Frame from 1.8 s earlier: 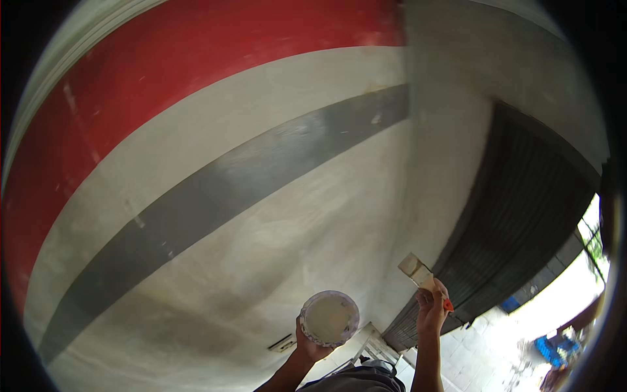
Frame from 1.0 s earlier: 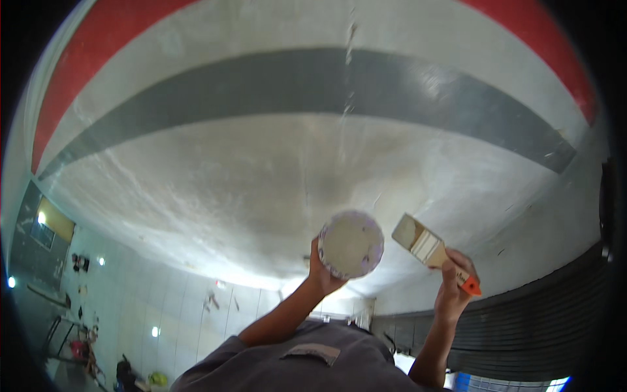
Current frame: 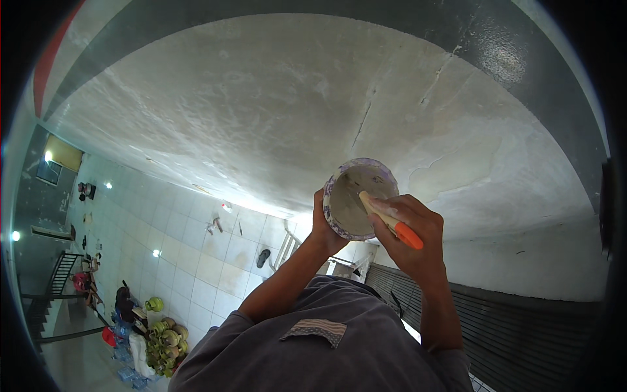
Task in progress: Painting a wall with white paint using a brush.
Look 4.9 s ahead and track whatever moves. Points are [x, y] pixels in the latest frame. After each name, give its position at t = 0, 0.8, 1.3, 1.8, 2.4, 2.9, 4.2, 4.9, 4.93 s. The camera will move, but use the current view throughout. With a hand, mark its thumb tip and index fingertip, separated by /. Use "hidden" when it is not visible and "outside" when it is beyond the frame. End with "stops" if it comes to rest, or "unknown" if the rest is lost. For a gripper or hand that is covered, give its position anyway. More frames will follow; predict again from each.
small purple-rimmed paint tub: [360, 199] [361, 200] [361, 198] [363, 199] [369, 192] [385, 168] [365, 180] [371, 183] [371, 184]
wooden paintbrush with orange handle tip: [386, 216] [408, 212] [406, 218] [393, 217] [435, 179] [467, 170] [520, 21] hidden hidden
left hand: [323, 183]/[365, 177] [325, 183]/[365, 180] [325, 182]/[364, 178] [328, 182]/[365, 181] [331, 174]/[377, 166] [336, 151]/[389, 144] [324, 167]/[368, 161] [334, 167]/[378, 163] [334, 166]/[377, 163]
right hand: [375, 221]/[374, 196] [414, 212]/[410, 203] [405, 219]/[406, 208] [401, 214]/[395, 208] [462, 192]/[443, 174] [487, 192]/[469, 164] [524, 59]/[521, 19] unknown

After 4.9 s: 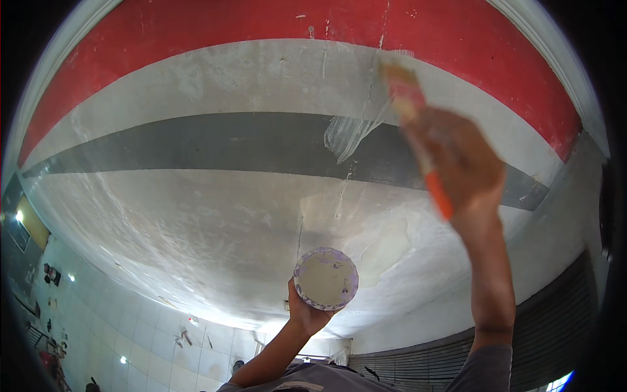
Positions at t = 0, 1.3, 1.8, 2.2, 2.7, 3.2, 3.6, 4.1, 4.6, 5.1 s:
wooden paintbrush with orange handle tip: [413, 125] [437, 37] [366, 182] [415, 55] [467, 32] outside outside [377, 71] outside [417, 65]
right hand: [420, 147]/[413, 127] [440, 68]/[428, 41] [376, 200]/[362, 183] [428, 86]/[417, 62] [465, 38]/[461, 28] [435, 15]/outside outside [398, 108]/[382, 78] [407, 22]/outside [427, 98]/[408, 69]

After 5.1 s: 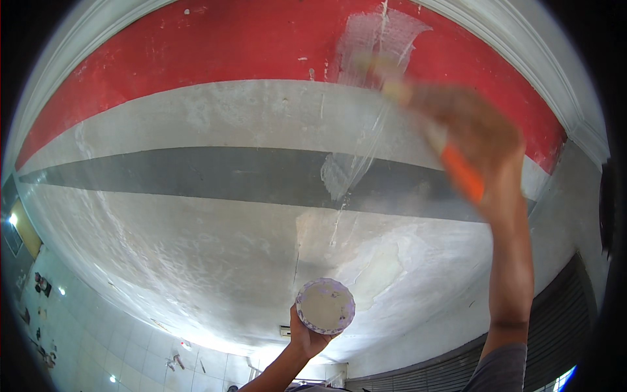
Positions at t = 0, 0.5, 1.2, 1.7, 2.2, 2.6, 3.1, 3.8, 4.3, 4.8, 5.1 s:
small purple-rimmed paint tub: [325, 306] [323, 307] [319, 309] [317, 311] [308, 320] [308, 320] [310, 320] [309, 318] [307, 315] [313, 314] [314, 314]
wooden paintbrush with orange handle tip: [416, 113] [364, 225] [349, 273] [348, 251] [365, 234] [337, 284] [383, 229] [376, 233] [414, 171] [349, 260] [422, 115]
left hand: [297, 300]/[328, 292] [297, 301]/[327, 293] [294, 302]/[322, 295] [291, 306]/[317, 299] [286, 315]/[308, 307] [288, 315]/[309, 307] [287, 315]/[309, 307] [288, 313]/[310, 305] [287, 310]/[308, 301] [292, 309]/[314, 301] [294, 308]/[316, 301]
right hand: [423, 142]/[409, 118] [381, 230]/[368, 219] [358, 284]/[349, 275] [353, 271]/[348, 262] [365, 244]/[360, 235] [342, 291]/[337, 287] [380, 243]/[384, 234] [378, 247]/[381, 239] [407, 186]/[409, 172] [361, 261]/[356, 254] [415, 137]/[411, 121]

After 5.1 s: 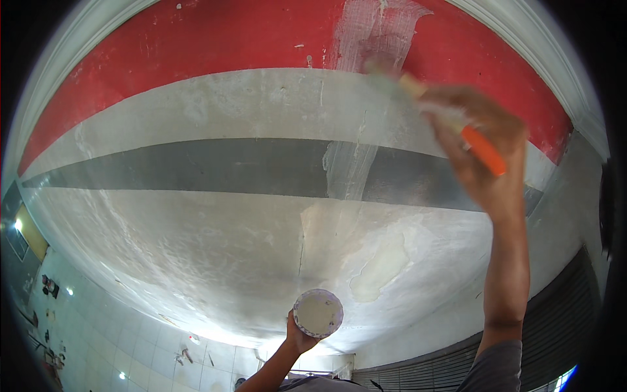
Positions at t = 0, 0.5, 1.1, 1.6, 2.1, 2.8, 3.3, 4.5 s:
wooden paintbrush with orange handle tip: [434, 106] [350, 248] [340, 236] [439, 97] [388, 123] [368, 115] [274, 196] [478, 315]
right hand: [426, 131]/[421, 112] [363, 253]/[354, 244] [350, 247]/[347, 240] [435, 121]/[435, 106] [389, 136]/[394, 119] [370, 124]/[372, 113] [282, 208]/[285, 198] [480, 323]/[481, 318]

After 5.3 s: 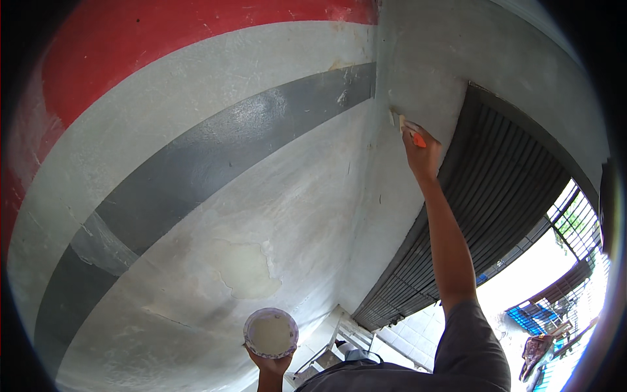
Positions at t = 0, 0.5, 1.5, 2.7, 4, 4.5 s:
small purple-rimmed paint tub: [270, 334] [273, 332] [284, 321] [285, 300] [301, 303] [293, 305]
wooden paintbrush with orange handle tip: [407, 127] [379, 159] [409, 51] [305, 295] [343, 284] [333, 298]
left hand: [245, 336]/[265, 320] [247, 333]/[268, 318] [258, 322]/[280, 304] [259, 307]/[281, 286] [270, 302]/[300, 286] [260, 308]/[289, 287]
right hand: [408, 126]/[410, 118] [378, 159]/[378, 159] [408, 54]/[408, 50] [312, 304]/[308, 293] [357, 284]/[352, 278] [339, 299]/[338, 292]

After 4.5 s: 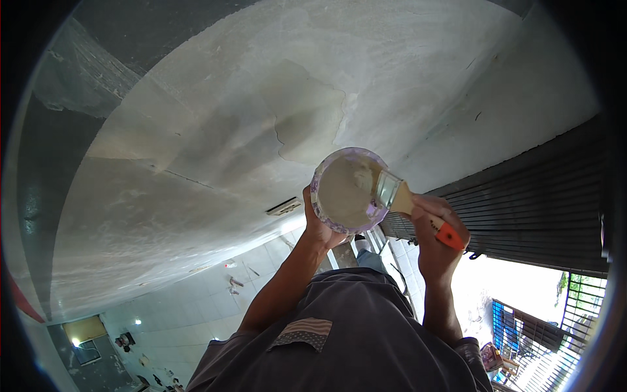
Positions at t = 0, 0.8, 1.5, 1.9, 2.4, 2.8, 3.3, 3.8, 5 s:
small purple-rimmed paint tub: [350, 190] [360, 191] [352, 197] [359, 197] stops
wooden paintbrush with orange handle tip: [409, 206] [388, 215] [524, 127] hidden hidden hidden hidden hidden hidden
left hand: [306, 180]/[352, 165] [324, 179]/[364, 173] [321, 185]/[357, 173] [328, 184]/[362, 179] [332, 185]/[365, 181] stops
right hand: [416, 210]/[418, 201] [391, 220]/[391, 213] [539, 154]/[533, 138] unknown

